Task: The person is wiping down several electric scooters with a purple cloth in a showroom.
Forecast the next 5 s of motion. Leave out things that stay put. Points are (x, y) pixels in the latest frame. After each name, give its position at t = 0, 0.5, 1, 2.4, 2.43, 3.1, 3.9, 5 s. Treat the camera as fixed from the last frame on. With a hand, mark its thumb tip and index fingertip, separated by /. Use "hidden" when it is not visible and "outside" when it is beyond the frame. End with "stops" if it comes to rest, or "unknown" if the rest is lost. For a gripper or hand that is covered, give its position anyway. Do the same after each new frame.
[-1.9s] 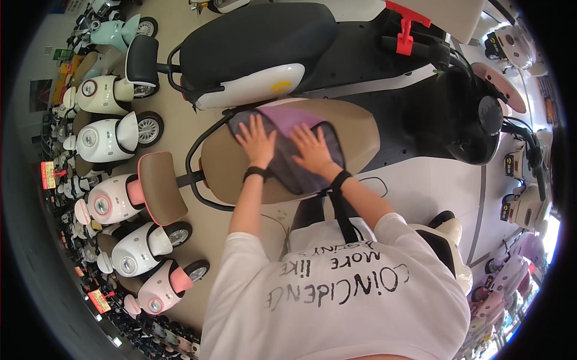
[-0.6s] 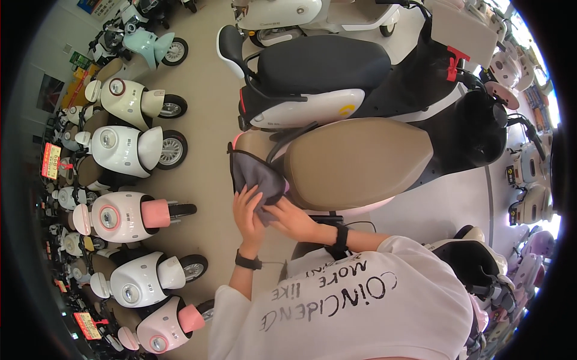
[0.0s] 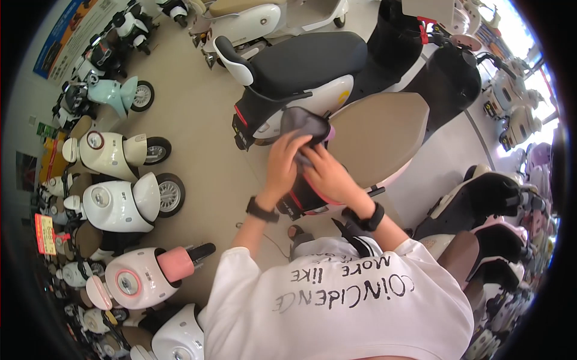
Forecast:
purple and gray cleaning cloth: (304, 130) (354, 174) (333, 169) (284, 165) (288, 162) (317, 117) (341, 107) (306, 104)
left hand: (296, 157)/(310, 141) (345, 198)/(360, 185) (329, 198)/(333, 188) (271, 149)/(275, 143) (272, 148)/(277, 143) (302, 154)/(305, 138) (312, 147)/(319, 127) (272, 160)/(286, 153)
right hand: (310, 174)/(302, 154) (353, 210)/(356, 193) (337, 217)/(345, 196) (302, 152)/(311, 152) (303, 150)/(311, 148) (303, 120)/(298, 109) (333, 102)/(329, 89) (299, 102)/(288, 95)

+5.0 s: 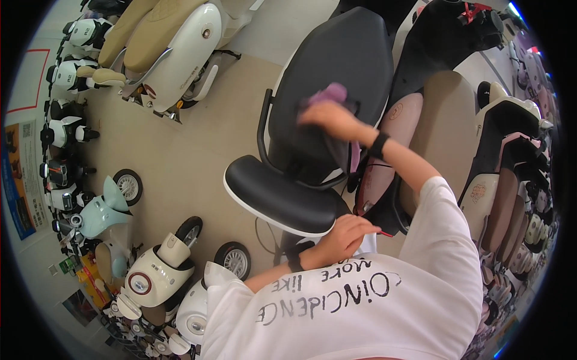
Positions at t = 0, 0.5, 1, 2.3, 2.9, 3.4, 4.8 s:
purple and gray cleaning cloth: (335, 121) (317, 151) (279, 143) (251, 144) (274, 172) (279, 167) (309, 152)
left hand: (362, 235)/(377, 227) (310, 226)/(315, 218) (247, 151)/(256, 140) (242, 159)/(246, 148) (285, 206)/(289, 186) (283, 200)/(295, 190) (310, 142)/(318, 131)
right hand: (324, 121)/(308, 120) (310, 146)/(302, 139) (314, 179)/(290, 155) (275, 176)/(269, 167) (297, 357)/outside outside (327, 176)/(338, 162)

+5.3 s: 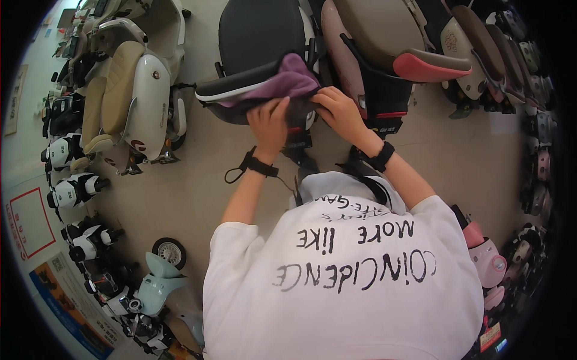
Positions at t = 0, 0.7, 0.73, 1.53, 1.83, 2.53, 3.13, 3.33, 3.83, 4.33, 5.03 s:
purple and gray cleaning cloth: (275, 92) (338, 132) (333, 129) (291, 123) (294, 100) (326, 101) (312, 120) (338, 118) (326, 119) (284, 125) (357, 172)
left hand: (283, 112)/(284, 100) (310, 147)/(304, 144) (305, 140)/(299, 136) (311, 124)/(295, 116) (311, 109)/(306, 101) (341, 107)/(340, 92) (326, 133)/(323, 120) (345, 132)/(349, 118) (322, 138)/(317, 121) (295, 129)/(278, 121) (344, 178)/(343, 169)
right hand: (319, 112)/(314, 104) (347, 133)/(349, 121) (347, 128)/(350, 117) (308, 123)/(303, 112) (318, 118)/(315, 106) (346, 93)/(349, 81) (337, 114)/(335, 105) (357, 106)/(356, 101) (339, 108)/(343, 101) (290, 139)/(278, 122) (360, 162)/(359, 159)

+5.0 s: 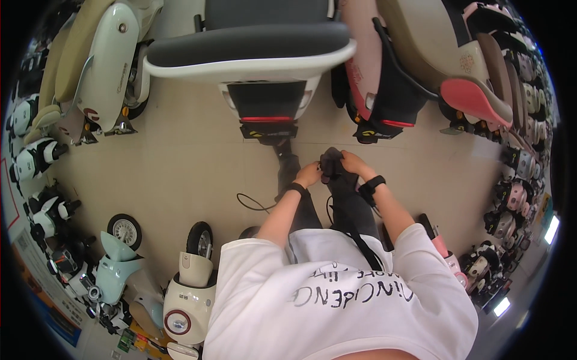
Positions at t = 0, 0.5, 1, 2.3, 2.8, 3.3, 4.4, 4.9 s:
purple and gray cleaning cloth: (334, 168) (344, 164) (388, 154) (398, 87) (412, 93) (410, 74) (437, 152) (460, 147)
left hand: (319, 172)/(318, 161) (321, 170)/(320, 147) (353, 144)/(352, 136) (433, 101)/(440, 83) (409, 91)/(411, 74) (365, 64)/(354, 53) (424, 151)/(429, 143) (458, 136)/(457, 133)
right hand: (340, 159)/(339, 155) (369, 186)/(365, 175) (409, 163)/(420, 144) (426, 93)/(428, 78) (424, 90)/(428, 67) (395, 71)/(401, 55) (445, 144)/(443, 142) (466, 150)/(464, 152)

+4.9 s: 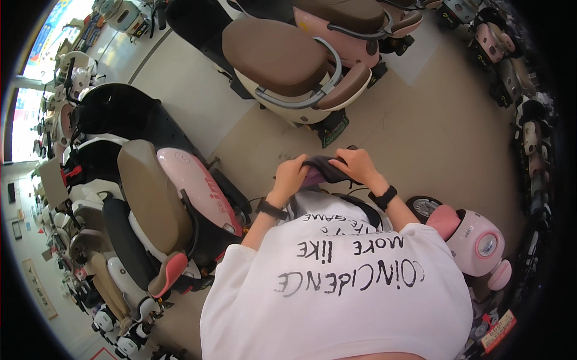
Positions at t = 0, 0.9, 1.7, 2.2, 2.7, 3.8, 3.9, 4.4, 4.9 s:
purple and gray cleaning cloth: (325, 168) (327, 109) (326, 109) (338, 118) (337, 116) (377, 116) (390, 112) (381, 45) (389, 68)
left hand: (308, 167)/(307, 162) (335, 122)/(328, 116) (335, 113)/(333, 114) (334, 107)/(334, 112) (330, 104)/(329, 108) (375, 113)/(368, 111) (378, 106)/(370, 105) (364, 39)/(357, 28) (385, 58)/(384, 55)
right hand: (332, 163)/(340, 160) (337, 119)/(333, 114) (341, 108)/(341, 106) (335, 105)/(336, 106) (328, 102)/(332, 101) (384, 109)/(387, 107) (396, 104)/(397, 101) (412, 45)/(412, 40) (397, 64)/(393, 54)

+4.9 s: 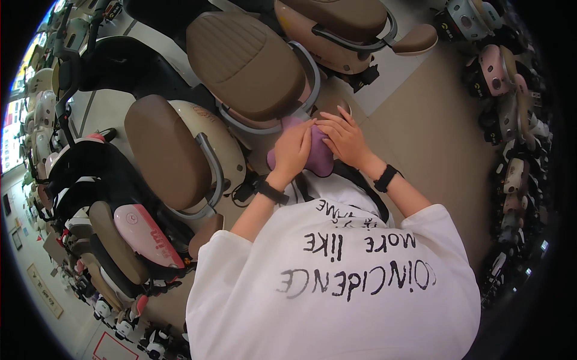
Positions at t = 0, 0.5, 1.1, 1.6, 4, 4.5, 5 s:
purple and gray cleaning cloth: (309, 148) (315, 140) (288, 160) (289, 142) (366, 41) (357, 44) (352, 50)
left hand: (308, 132)/(311, 122) (300, 137)/(288, 127) (281, 152)/(276, 154) (296, 166)/(283, 156) unknown
right hand: (324, 139)/(320, 127) (325, 113)/(325, 106) (289, 145)/(284, 140) (314, 152)/(295, 142) (365, 36)/(363, 33) (363, 52)/(359, 51) (357, 64)/(352, 59)

